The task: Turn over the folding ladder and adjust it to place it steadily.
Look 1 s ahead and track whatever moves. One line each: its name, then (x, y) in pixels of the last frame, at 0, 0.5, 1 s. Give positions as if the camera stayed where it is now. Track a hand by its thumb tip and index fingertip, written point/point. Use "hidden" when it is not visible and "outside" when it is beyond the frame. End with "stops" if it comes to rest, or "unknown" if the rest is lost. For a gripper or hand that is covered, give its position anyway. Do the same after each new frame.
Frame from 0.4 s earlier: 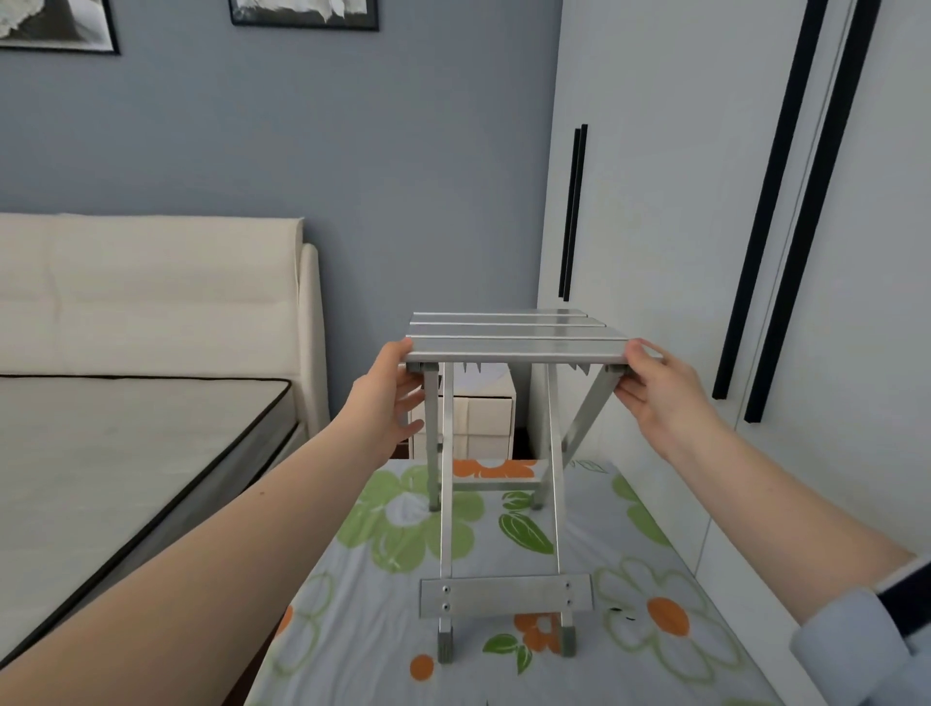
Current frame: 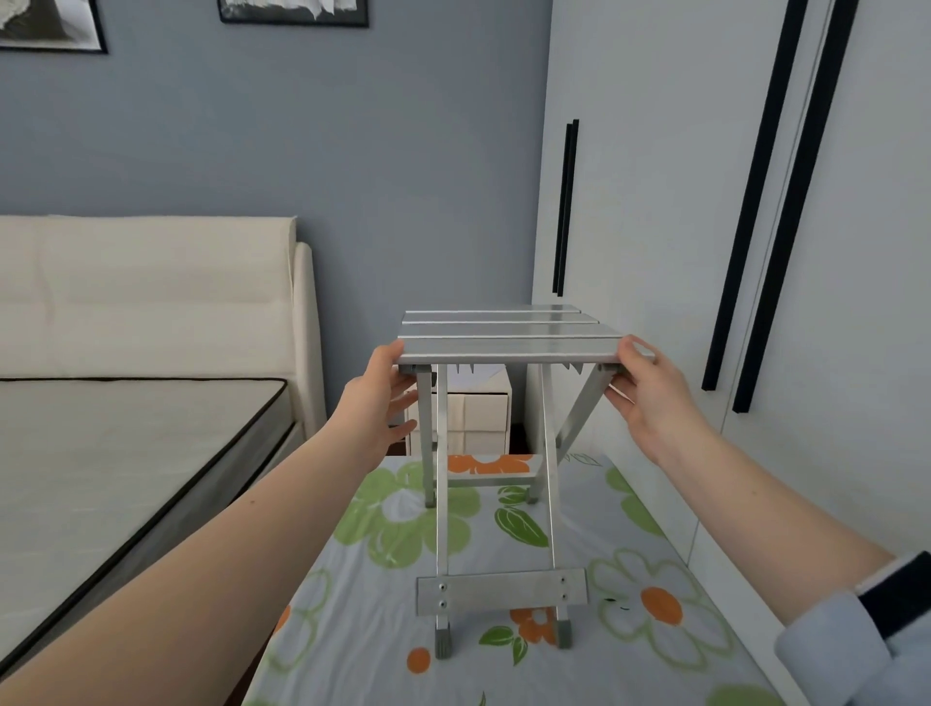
left hand: (405, 349)/(422, 365) (399, 346)/(416, 365) (411, 391)/(423, 406)
right hand: (615, 341)/(611, 333) (611, 346)/(609, 335) (617, 384)/(610, 389)

